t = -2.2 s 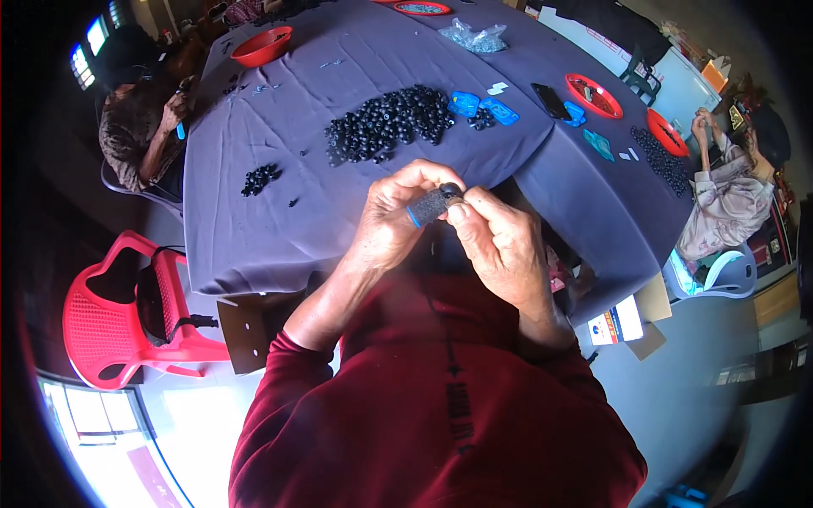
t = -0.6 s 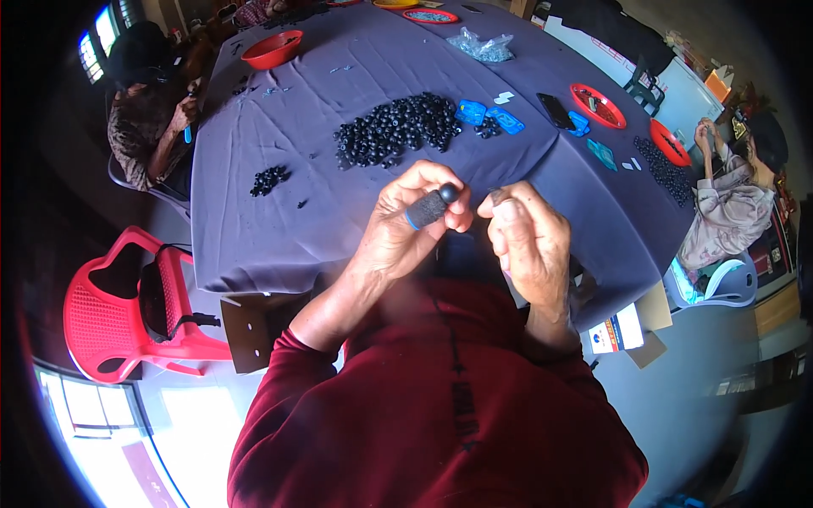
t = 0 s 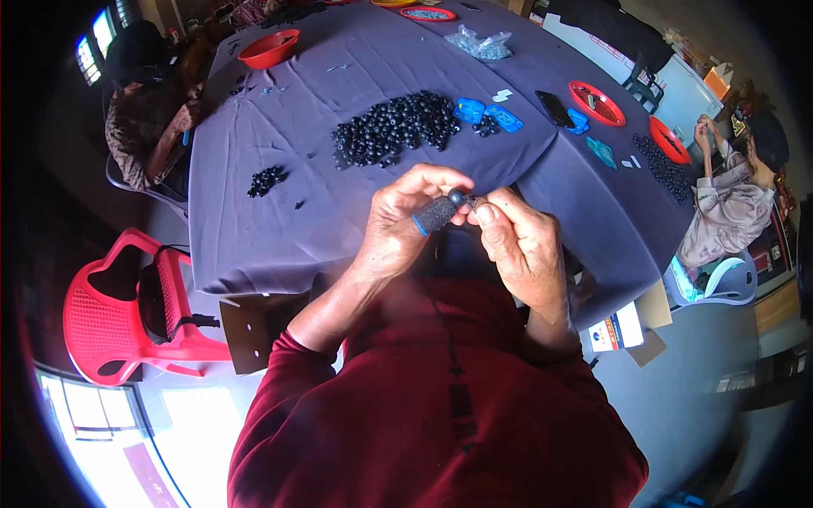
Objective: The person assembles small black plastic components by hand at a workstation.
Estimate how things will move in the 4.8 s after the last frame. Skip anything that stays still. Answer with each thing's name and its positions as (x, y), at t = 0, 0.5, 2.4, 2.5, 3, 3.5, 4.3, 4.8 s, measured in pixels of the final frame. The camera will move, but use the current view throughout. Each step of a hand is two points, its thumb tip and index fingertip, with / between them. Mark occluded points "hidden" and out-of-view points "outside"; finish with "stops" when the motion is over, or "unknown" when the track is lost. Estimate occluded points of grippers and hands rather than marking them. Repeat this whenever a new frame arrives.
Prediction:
small trimming knife with white-wrapped blue handle: (480, 204) (491, 199) (476, 189) (475, 190) (488, 212) (505, 203) (478, 208) (474, 211)
small round black plastic part: (457, 197) (404, 171) hidden hidden hidden hidden hidden hidden
small round black plastic part: hidden hidden (383, 110) (392, 134) (442, 181) (453, 197) (438, 184) (445, 194)
left hand: (455, 206)/(463, 181) (390, 177)/(397, 167) (373, 115)/(380, 100) (376, 131)/(391, 119) (424, 184)/(443, 169) (445, 203)/(457, 188) (426, 197)/(444, 176) (437, 204)/(452, 182)
right hand: (482, 209)/(475, 219) (494, 201)/(480, 220) (477, 187)/(462, 201) (477, 187)/(460, 198) (490, 213)/(473, 222) (512, 199)/(486, 215) (481, 213)/(471, 229) (475, 215)/(466, 230)

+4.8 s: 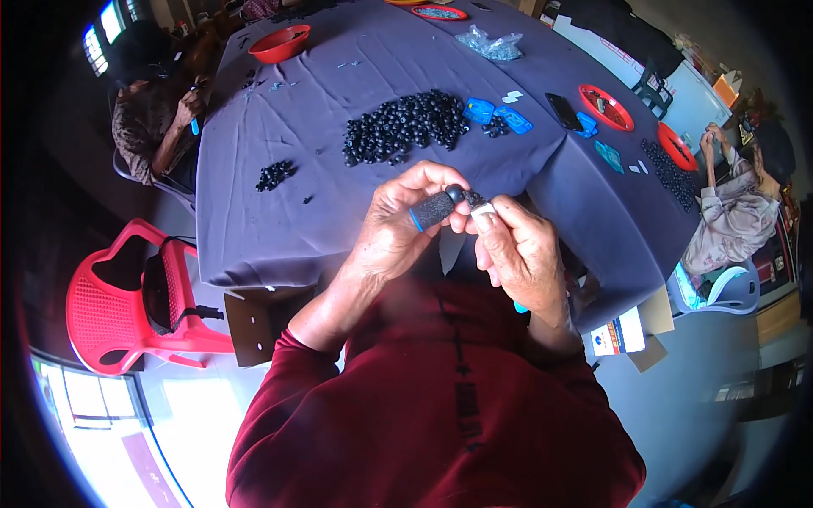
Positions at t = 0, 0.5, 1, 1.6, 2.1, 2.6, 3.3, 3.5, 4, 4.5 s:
small trimming knife with white-wrapped blue handle: (483, 211) (482, 210) (480, 212) (499, 216) (480, 214) (479, 211) (477, 209) (471, 214) (494, 207) (496, 226)
small round black plastic part: (455, 193) (456, 191) (456, 196) (452, 195) (443, 181) (450, 188) (456, 196) (462, 202) (440, 189) (464, 212)
left hand: (447, 203)/(462, 182) (448, 203)/(465, 182) (454, 207)/(466, 186) (422, 191)/(459, 182) (416, 196)/(451, 167) (429, 199)/(453, 176) (449, 204)/(461, 185) (455, 208)/(467, 188) (425, 196)/(448, 184) (451, 211)/(469, 198)
right hand: (484, 215)/(474, 229) (482, 215)/(469, 219) (480, 220)/(466, 225) (503, 220)/(486, 234) (484, 220)/(473, 233) (483, 214)/(472, 228) (477, 214)/(472, 224) (472, 218)/(465, 227) (490, 215)/(479, 218) (475, 218)/(479, 201)

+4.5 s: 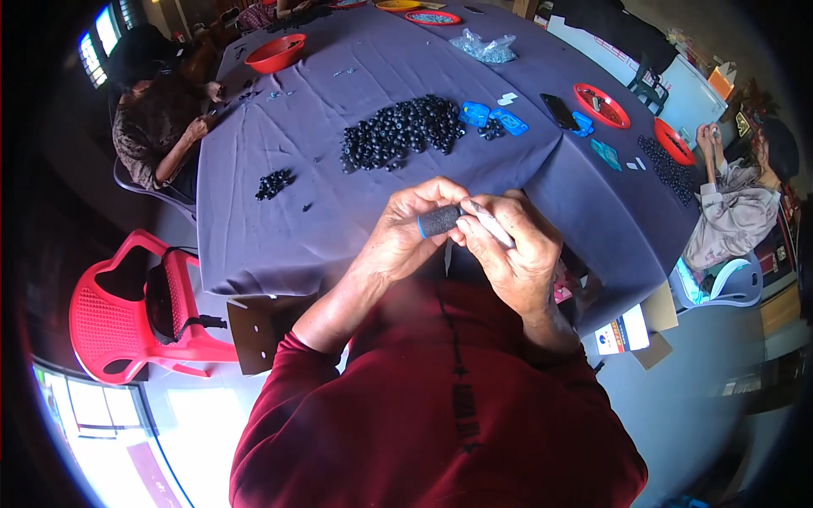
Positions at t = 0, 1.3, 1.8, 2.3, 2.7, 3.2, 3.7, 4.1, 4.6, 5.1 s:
small trimming knife with white-wrapped blue handle: (492, 225) (470, 207) (464, 211) (511, 212) (490, 234) (492, 204) (464, 205) (461, 200) (461, 198) (479, 218)
small round black plastic part: (459, 212) (452, 199) (457, 200) (468, 211) (455, 244) (442, 204) (435, 196) (439, 194) (442, 193) (354, 147)
left hand: (445, 211)/(463, 198) (441, 208)/(457, 193) (442, 210)/(460, 194) (439, 211)/(469, 207) (449, 240)/(476, 236) (421, 208)/(452, 201) (410, 208)/(447, 191) (420, 201)/(448, 190) (427, 199)/(452, 189) (347, 154)/(353, 148)
right hand: (470, 217)/(473, 200) (474, 210)/(469, 216) (468, 217)/(466, 225) (480, 215)/(482, 202) (467, 251)/(474, 237) (490, 208)/(477, 214) (461, 208)/(459, 217) (460, 204)/(457, 215) (462, 203)/(460, 217) (468, 192)/(464, 213)

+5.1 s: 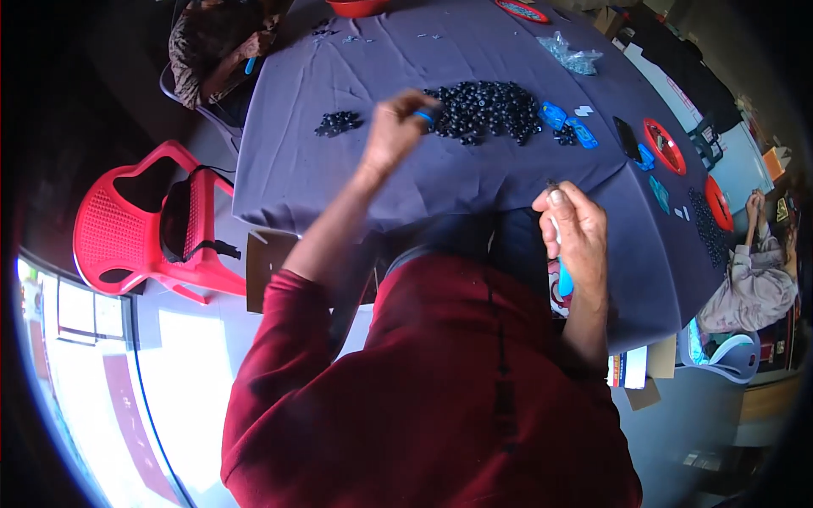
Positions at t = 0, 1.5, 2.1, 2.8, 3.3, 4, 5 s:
small trimming knife with white-wrapped blue handle: (555, 218) (551, 183) (575, 198) (571, 197) (555, 204) (573, 197) (569, 193)
small round black plastic part: hidden (442, 84) (555, 175) (558, 183) (559, 187) (542, 159) (558, 183)
left hand: (427, 117)/(435, 112) (439, 85)/(443, 80) (544, 176)/(561, 168) (552, 190)/(563, 175) (550, 192)/(565, 182) (520, 153)/(550, 148) (550, 195)/(558, 174)
right hand: (553, 190)/(540, 209) (551, 181)/(539, 196) (582, 202)/(564, 213) (576, 204)/(560, 213) (562, 212)/(548, 222) (577, 205)/(556, 217) (575, 200)/(559, 210)

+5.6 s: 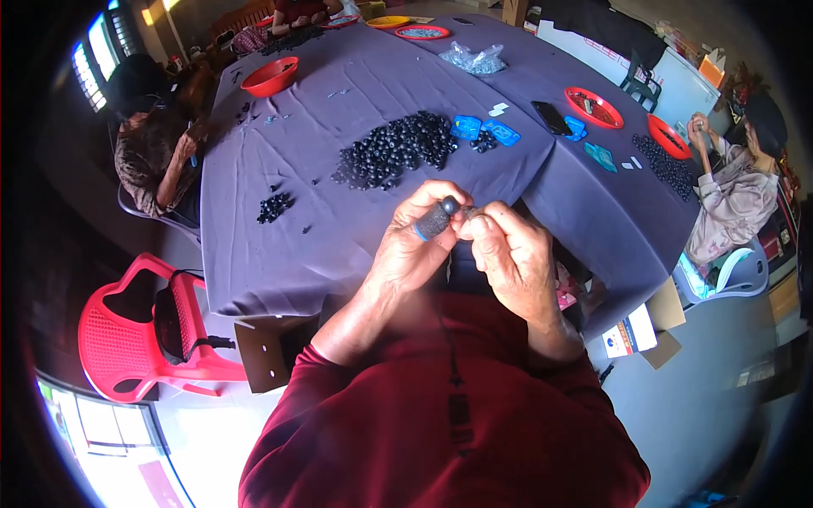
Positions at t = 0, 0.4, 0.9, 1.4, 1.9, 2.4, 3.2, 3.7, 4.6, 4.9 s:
small trimming knife with white-wrapped blue handle: (473, 215) (477, 211) (486, 215) (484, 219) (492, 232) (499, 233) (467, 231) (416, 234) (444, 226) (449, 228)
small round black plastic part: (450, 204) (444, 204) (451, 211) (442, 206) (433, 208) (451, 216) (345, 210) (381, 232) hidden hidden
left hand: (432, 221)/(457, 199) (430, 212)/(455, 198) (445, 225)/(452, 201) (423, 215)/(450, 201) (406, 208)/(441, 213) (450, 230)/(452, 206) (329, 211)/(351, 209) (357, 230)/(388, 223) (274, 199)/(271, 194) (271, 208)/(260, 201)
right hand: (479, 218)/(474, 235) (477, 219)/(469, 232) (471, 223)/(472, 223) (473, 226)/(473, 223) (469, 236)/(470, 223) (472, 235)/(477, 223) (448, 229)/(448, 224) (386, 245)/(383, 222) (446, 211)/(437, 228) (446, 210)/(438, 228)

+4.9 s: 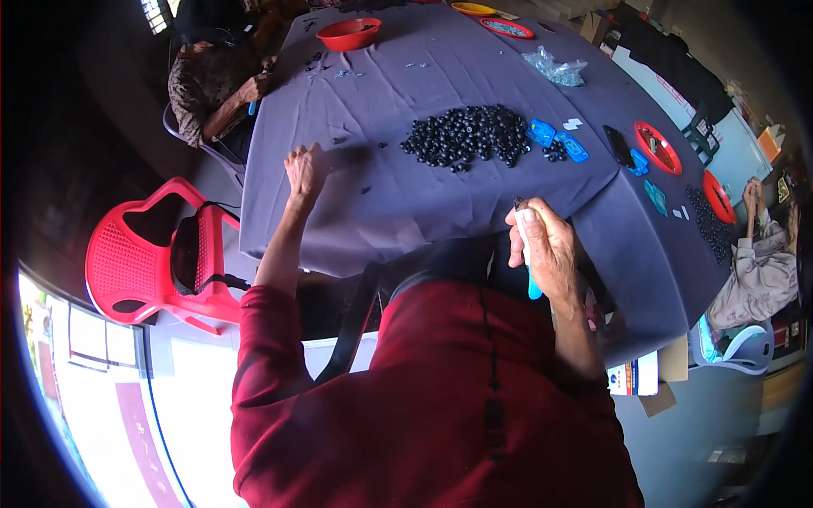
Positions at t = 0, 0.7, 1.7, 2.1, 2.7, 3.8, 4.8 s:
small trimming knife with white-wrapped blue handle: (523, 226) (505, 213) (553, 214) (553, 213) (545, 212) (551, 223) (539, 213)
left hand: (327, 159)/(318, 149) (396, 142)/(398, 140) (520, 200)/(536, 186) (506, 196)/(528, 186) (504, 217)/(532, 193) (496, 202)/(530, 189) (512, 208)/(527, 195)
right hand: (528, 208)/(511, 223) (514, 214)/(501, 229) (559, 221)/(549, 238) (559, 220)/(551, 236) (551, 218)/(544, 228) (554, 232)/(542, 243) (542, 220)/(537, 231)

